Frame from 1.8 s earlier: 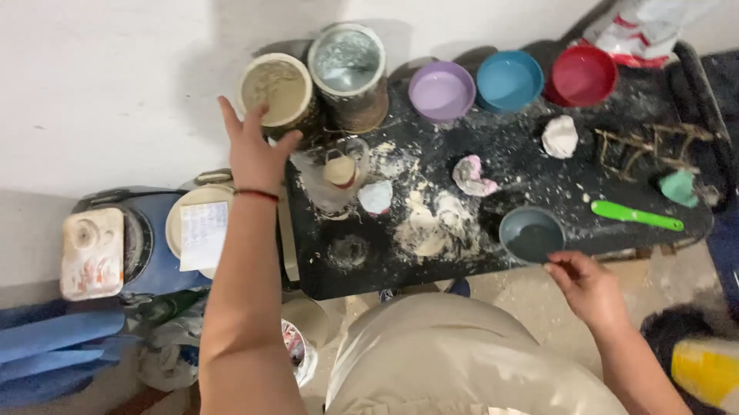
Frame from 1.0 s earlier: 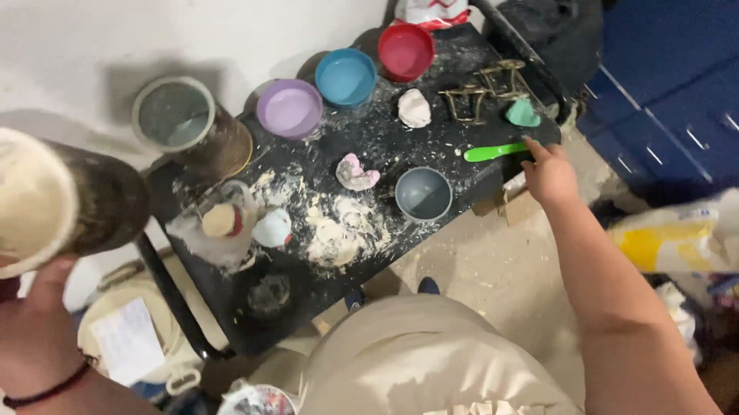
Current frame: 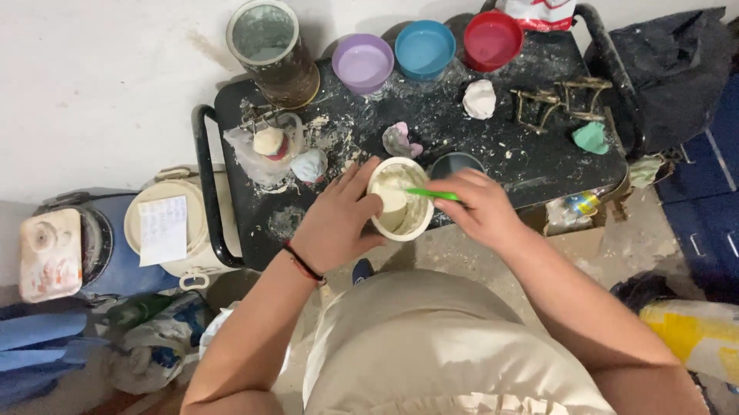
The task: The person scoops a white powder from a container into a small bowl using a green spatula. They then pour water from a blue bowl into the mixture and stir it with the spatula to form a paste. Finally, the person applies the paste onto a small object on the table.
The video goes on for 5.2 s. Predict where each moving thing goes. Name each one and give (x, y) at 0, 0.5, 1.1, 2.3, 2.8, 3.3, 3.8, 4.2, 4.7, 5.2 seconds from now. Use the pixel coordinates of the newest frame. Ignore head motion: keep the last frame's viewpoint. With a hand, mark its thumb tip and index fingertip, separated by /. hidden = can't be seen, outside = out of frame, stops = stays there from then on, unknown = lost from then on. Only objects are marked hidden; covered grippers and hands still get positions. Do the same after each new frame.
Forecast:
green spatula: (432, 194) (425, 199) (436, 205) (488, 175) (429, 210) (433, 206) (474, 184) (477, 181) (412, 198) (428, 208)
left hand: (383, 239)/(375, 211) (409, 242)/(397, 212) (411, 241)/(398, 213) (408, 234)/(391, 206) (415, 250)/(404, 220) (413, 246)/(399, 218) (413, 237)/(396, 211) (404, 228)/(385, 205) (414, 249)/(402, 219) (414, 247)/(400, 220)
right hand: (434, 199)/(425, 186) (428, 194)/(421, 187) (458, 192)/(450, 191) (504, 195)/(500, 185) (428, 212)/(421, 202) (455, 195)/(451, 194) (512, 176)/(500, 175) (489, 202)/(487, 189) (417, 206)/(412, 198) (441, 198)/(435, 199)

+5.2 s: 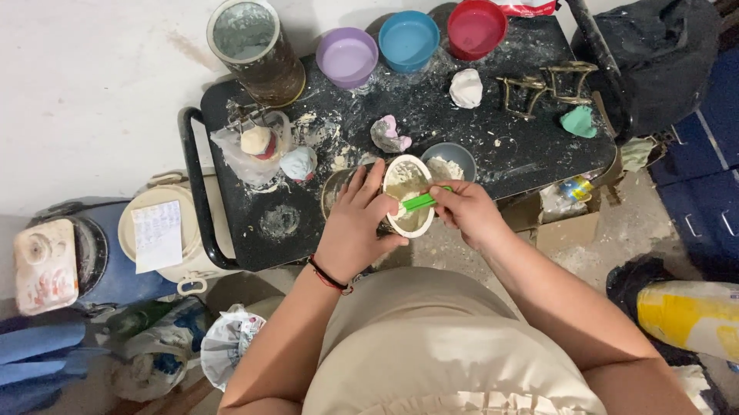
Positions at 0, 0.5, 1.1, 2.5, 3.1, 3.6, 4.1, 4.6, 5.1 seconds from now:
dark canister with cream rim and powder: (387, 196) (386, 194) (378, 189) (384, 200) (386, 197) (379, 188) (380, 192) (378, 195) (347, 195)
green spatula: (419, 201) (439, 191) (473, 169) (417, 201) (430, 200) (486, 163) (474, 180) (474, 172) (423, 192)
left hand: (406, 240)/(390, 213) (407, 237)/(389, 210) (394, 228)/(372, 203) (403, 243)/(387, 216) (406, 239)/(388, 214) (394, 228)/(374, 205) (392, 232)/(374, 209) (391, 233)/(372, 211) (348, 242)/(326, 223)
right hand: (432, 190)/(426, 191) (459, 180)/(453, 179) (483, 170)/(481, 162) (417, 206)/(412, 197) (452, 189)/(445, 187) (511, 165)/(504, 160) (486, 185)/(481, 178) (484, 172)/(483, 167) (488, 185)/(477, 173)

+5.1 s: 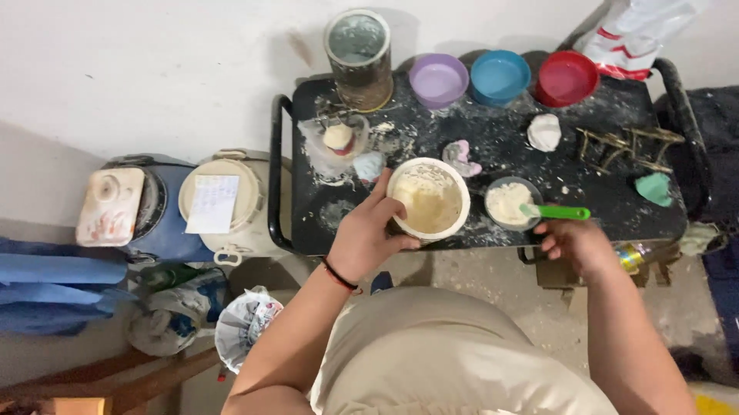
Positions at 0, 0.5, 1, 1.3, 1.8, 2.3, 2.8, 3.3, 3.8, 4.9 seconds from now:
dark canister with cream rim and powder: (425, 201) (262, 32) (286, 45) (292, 53) (291, 57) (292, 56) (292, 53) (293, 52) (294, 56) (301, 60)
small gray mixing bowl: (513, 203) (495, 209) (454, 222) (455, 220) (451, 224) (451, 224) (451, 224) (451, 224) (451, 224) (457, 217)
blue bowl: (500, 77) (500, 77) (500, 77) (500, 77) (500, 77) (500, 77) (500, 77) (499, 75) (499, 77) (524, 190)
left hand: (413, 245)/(400, 222) (271, 70)/(242, 52) (296, 67)/(273, 59) (300, 71)/(278, 66) (303, 78)/(282, 73) (304, 75)/(284, 70) (303, 74)/(282, 73) (308, 78)/(286, 76) (309, 78)/(287, 76) (432, 204)/(437, 193)
right hand: (550, 227)/(540, 215) (518, 225)/(505, 241) (482, 238)/(476, 241) (494, 238)/(491, 223) (475, 167)/(462, 151) (468, 172)/(457, 158) (476, 166)/(467, 148) (487, 105)/(503, 90) (495, 107)/(506, 103) (527, 233)/(542, 219)

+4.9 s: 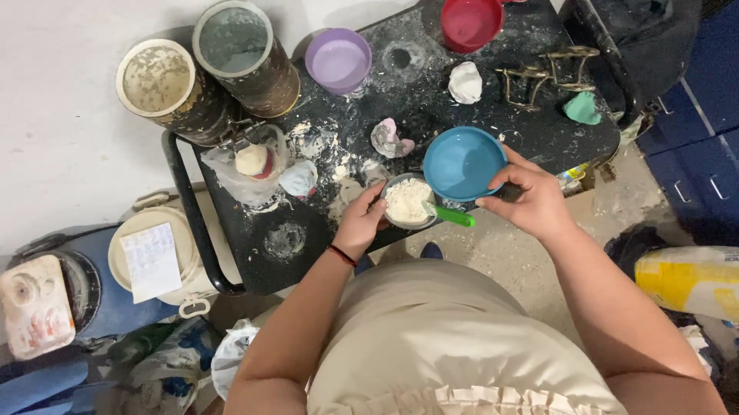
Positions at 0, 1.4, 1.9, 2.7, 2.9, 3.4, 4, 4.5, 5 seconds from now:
small gray mixing bowl: (410, 201) (418, 191) stops
green spatula: (450, 214) (450, 214) (450, 214) (450, 214) (450, 214) (450, 214) (470, 200) (455, 188) (457, 182)
blue bowl: (465, 164) (468, 167) (470, 164) (420, 59) (411, 42) stops
left hand: (381, 196)/(382, 181) (396, 199)/(391, 182) (390, 200)/(383, 183) (360, 241)/(365, 229) (343, 250)/(348, 237) (387, 218)/(378, 197) (432, 225)/(408, 160) (430, 219)/(408, 162) (427, 214)/(411, 167)
right hand: (481, 203)/(492, 185) (485, 202)/(496, 189) (489, 198)/(499, 185) (419, 91)/(433, 84) (408, 70)/(422, 69) (459, 218)/(441, 171) (447, 209)/(445, 192) (434, 196)/(428, 186) (435, 194)/(431, 184)

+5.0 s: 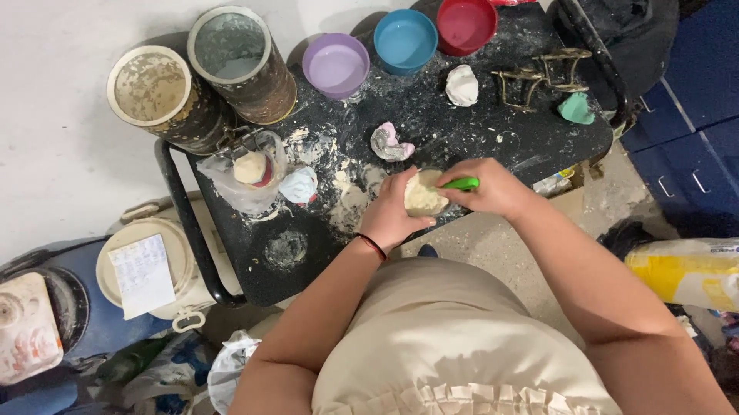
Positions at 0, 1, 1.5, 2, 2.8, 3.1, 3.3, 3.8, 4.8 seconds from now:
green spatula: (460, 183) (457, 179) (450, 175) (449, 176) (451, 199) (453, 188) (455, 199) (456, 205) (456, 205)
blue bowl: (405, 40) (405, 40) (405, 40) (405, 40) (405, 40) (405, 40) (405, 40) (405, 44) (475, 157)
left hand: (433, 217)/(414, 169) (435, 216)/(416, 172) (433, 214)/(417, 175) (435, 221)/(413, 167) (437, 220)/(416, 168) (436, 219)/(417, 170) (437, 219)/(417, 166) (415, 260)/(384, 224) (399, 276)/(393, 245)
right hand: (441, 196)/(435, 186) (438, 189)/(431, 181) (432, 183)/(429, 176) (428, 184)/(423, 179) (432, 209)/(429, 205) (437, 195)/(427, 191) (464, 182)/(432, 181) (407, 76)/(414, 65) (485, 191)/(495, 178)

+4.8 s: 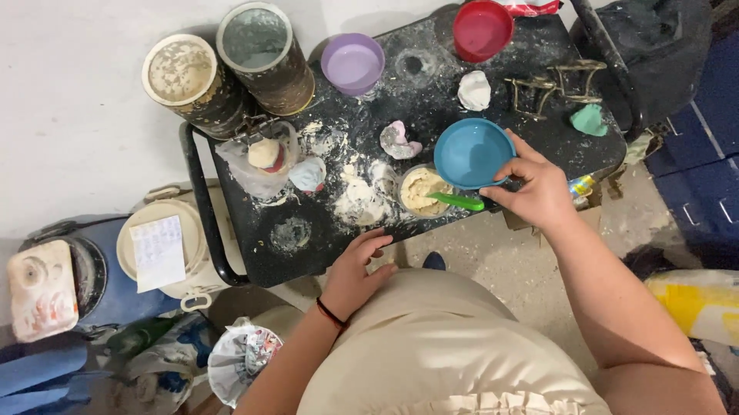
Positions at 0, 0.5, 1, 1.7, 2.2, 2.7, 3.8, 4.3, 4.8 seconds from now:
green spatula: (456, 201) (456, 201) (456, 201) (456, 201) (456, 201) (455, 203) (452, 196) (449, 198) (460, 172)
blue bowl: (475, 153) (471, 156) (466, 160) (461, 113) (420, 48) stops
left hand: (394, 266)/(391, 237) (398, 261)/(392, 235) (395, 262)/(389, 235) (394, 262)/(385, 234) (370, 267)/(359, 242) (425, 229)/(397, 170) (439, 215)/(416, 163) (438, 215)/(416, 163) (426, 223)/(397, 162)
right hand: (485, 190)/(496, 178) (487, 191)/(496, 181) (484, 194)/(493, 183) (472, 141)/(485, 132) (419, 74)/(429, 72) (452, 216)/(435, 186) (436, 205)/(433, 199) (429, 206)/(429, 198) (461, 166)/(459, 165)

